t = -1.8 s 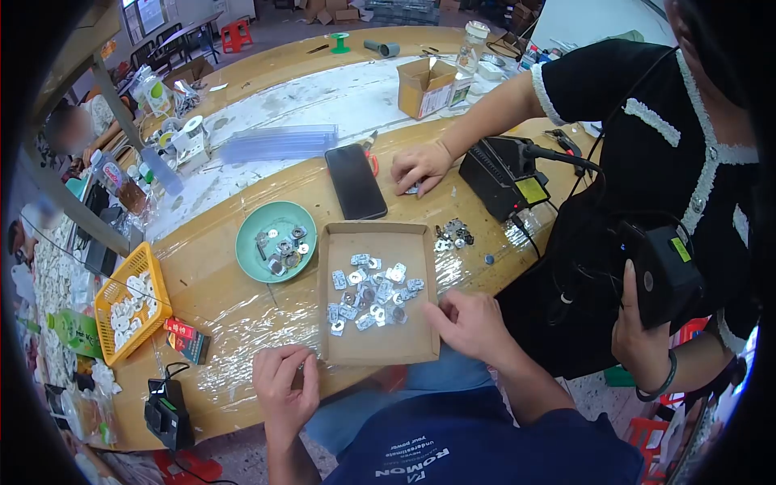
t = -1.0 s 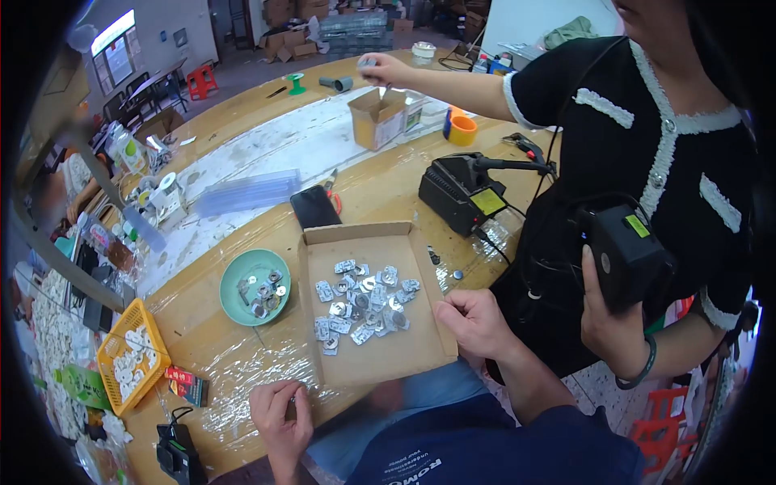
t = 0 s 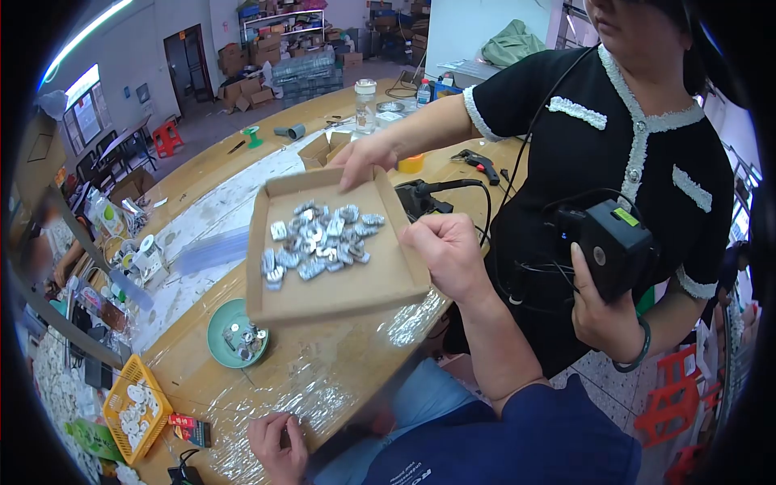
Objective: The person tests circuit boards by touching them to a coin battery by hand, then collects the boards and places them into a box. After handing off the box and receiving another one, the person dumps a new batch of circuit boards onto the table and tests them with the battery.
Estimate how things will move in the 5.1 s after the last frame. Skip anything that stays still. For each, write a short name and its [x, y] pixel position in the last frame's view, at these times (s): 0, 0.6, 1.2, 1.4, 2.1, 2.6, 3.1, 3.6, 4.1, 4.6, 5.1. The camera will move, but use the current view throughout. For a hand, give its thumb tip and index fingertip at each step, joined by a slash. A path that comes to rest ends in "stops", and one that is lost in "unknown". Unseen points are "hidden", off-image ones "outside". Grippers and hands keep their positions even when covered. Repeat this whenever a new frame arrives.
small heap of metal scraps: [382, 285] [382, 285] [382, 285] [382, 285] [382, 285] [382, 285] [378, 287] [375, 280] [372, 273] stops
left hand: [295, 421]/[292, 420] [297, 420]/[297, 417] [296, 415]/[295, 414] [293, 419]/[292, 414] [281, 413]/[284, 413] [280, 412]/[284, 413] [285, 412]/[285, 409] [292, 416]/[287, 411] [291, 418]/[286, 415] [295, 419]/[288, 415] [308, 427]/[296, 418]
right hand: [407, 224]/[407, 253] [581, 225]/[546, 190] [572, 259]/[514, 233] [471, 293]/[442, 291] [425, 294]/[422, 284] [423, 298]/[422, 294] [367, 295]/[386, 263] [352, 264]/[366, 258] [347, 257]/[367, 255] [365, 341]/[381, 344] [378, 338]/[387, 346]

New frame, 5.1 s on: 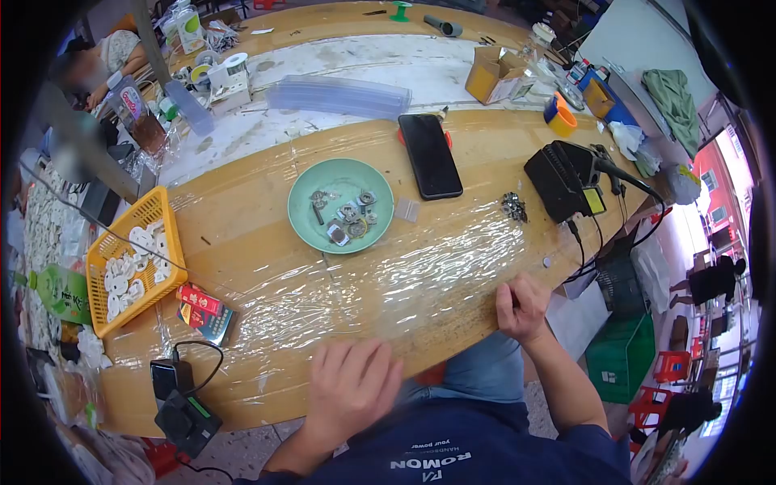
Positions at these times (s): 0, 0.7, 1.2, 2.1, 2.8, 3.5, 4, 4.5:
gray and black power bank: [172, 382] [172, 382] [172, 382] [176, 396] [174, 423] [171, 399] [188, 406] [188, 406]
small black cabled device with green label: [187, 421] [219, 428] [236, 452] [260, 430] [277, 426] [282, 436] [282, 442] [282, 442]
left hand: [394, 364]/[390, 351] [394, 364]/[380, 355] [399, 365]/[385, 362] [197, 409]/[155, 390] [174, 441]/[158, 407] [181, 404]/[149, 389] [218, 441]/[177, 440] [374, 482]/[379, 484]

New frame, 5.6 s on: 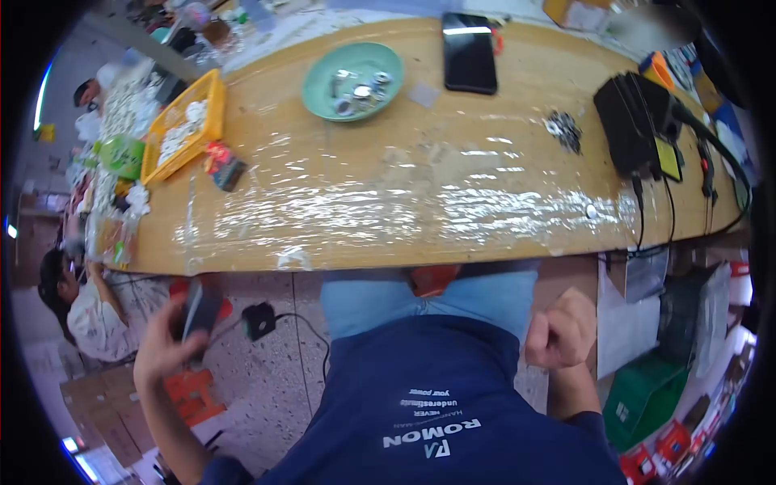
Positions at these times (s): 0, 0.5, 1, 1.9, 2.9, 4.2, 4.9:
gray and black power bank: [198, 312] hidden hidden [701, 313] hidden [692, 202] [692, 202]
small black cabled device with green label: [258, 320] hidden hidden [627, 257] [730, 262] [681, 208] [681, 208]
left hand: [208, 338]/[199, 304] [295, 375]/[289, 365] [329, 327]/[325, 317] [355, 290]/[350, 281] [367, 266]/[361, 258] [322, 313]/[316, 309] [299, 220]/[292, 234]

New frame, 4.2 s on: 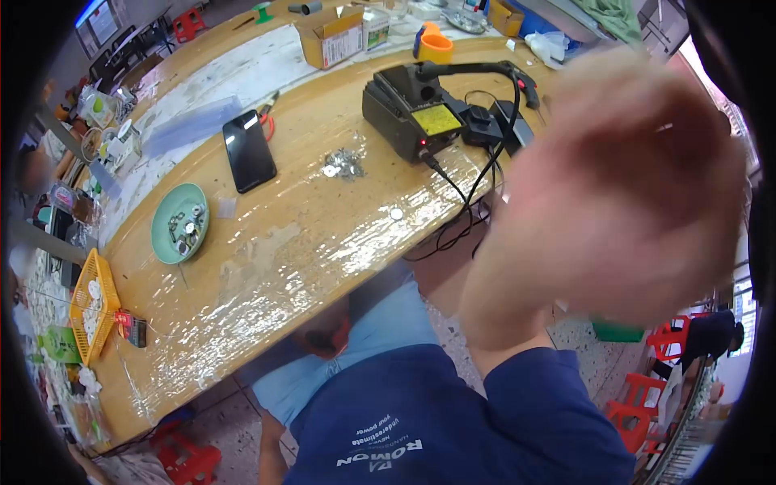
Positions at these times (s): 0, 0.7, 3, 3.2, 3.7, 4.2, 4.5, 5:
brown and yellow cardboard box: hidden hidden hidden hidden [301, 233] [315, 265] [240, 301] [169, 341]
batch of small silver circuit boards: hidden hidden hidden hidden [305, 250] [319, 271] [232, 289] [159, 337]
left hand: [280, 414]/[275, 414] [193, 347]/[195, 359] [208, 345]/[202, 340] [339, 407]/[247, 298] [279, 273]/[252, 155] [273, 290]/[290, 205] [213, 313]/[185, 272] [190, 364]/[132, 356]
right hand: [626, 147]/[549, 112] [371, 213]/[371, 229] [645, 310]/[651, 282] [635, 271]/[639, 236] [375, 244]/[365, 200] [571, 227]/[535, 241] [539, 246]/[497, 256] [225, 252]/[205, 237]

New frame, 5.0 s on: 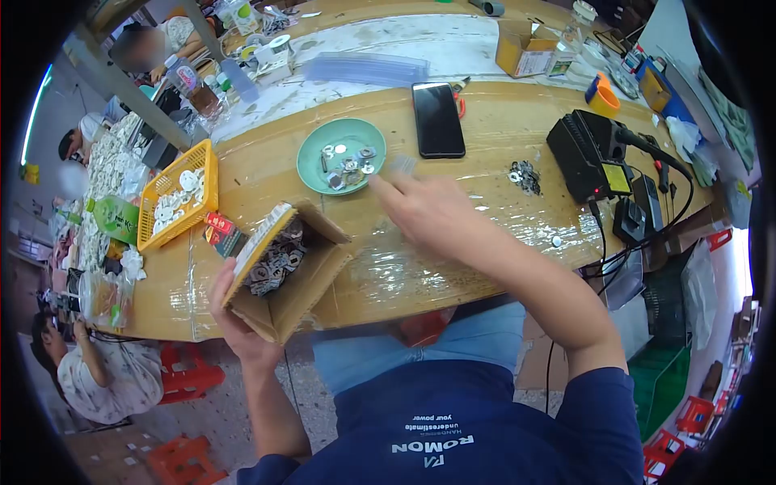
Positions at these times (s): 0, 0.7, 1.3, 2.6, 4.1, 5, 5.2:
brown and yellow cardboard box: [286, 272] [298, 257] [316, 223] [298, 198] [290, 146] stops
green bowl of metal parts: [342, 155] [385, 152] [394, 148] stops
batch of small silver circuit boards: [275, 262] [280, 258] hidden [374, 236] [403, 235] [394, 240] [394, 240]
left hand: [298, 304]/[228, 271] [301, 288]/[240, 255] [297, 263]/[317, 247] [289, 235]/[314, 242] [432, 272]/[410, 195] [394, 294]/[366, 239] [396, 294]/[363, 239]
right hand: [399, 207]/[384, 183] [419, 197]/[410, 185] [439, 235]/[447, 225] [449, 245]/[455, 242] [466, 248]/[454, 236] [458, 263]/[443, 238] [455, 268]/[454, 239]

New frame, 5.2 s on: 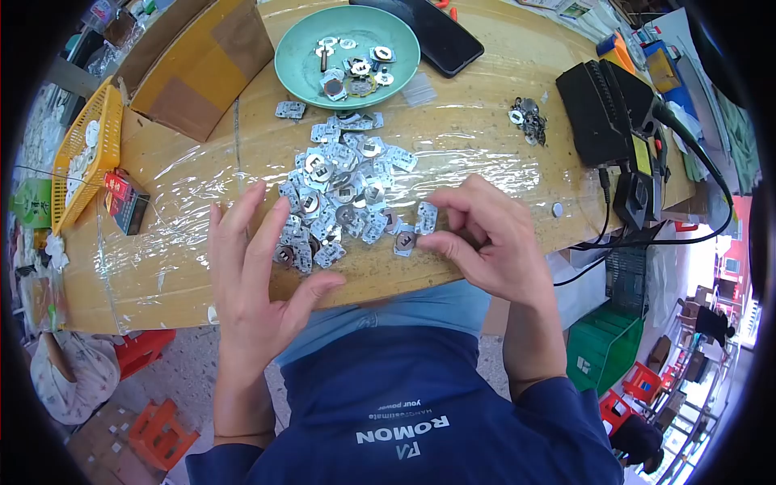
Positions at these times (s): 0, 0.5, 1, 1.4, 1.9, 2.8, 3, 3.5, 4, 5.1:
small silver circuit board: [426, 218] [390, 323] [389, 332] [387, 332] [387, 334] [499, 136] stops
small silver circuit board: [404, 241] [404, 241] [404, 241] [404, 241] [404, 241] [404, 241] [404, 241] [406, 254] [388, 326] hidden
left hand: [341, 277]/[288, 200] [370, 331]/[379, 294] [377, 347]/[382, 310] [375, 344]/[381, 315] [371, 347]/[381, 316] [291, 260]/[280, 236] [294, 259]/[284, 235] [284, 267]/[274, 249] [374, 336]/[385, 303] [390, 318]/[412, 301]
right hand: [429, 240]/[431, 200] [388, 343]/[392, 298] [390, 353]/[388, 311] [391, 354]/[384, 315] [390, 360]/[383, 325] [512, 157]/[525, 124] [465, 232]/[472, 191] [408, 269]/[417, 233] [388, 350]/[395, 309] [428, 311]/[432, 311]

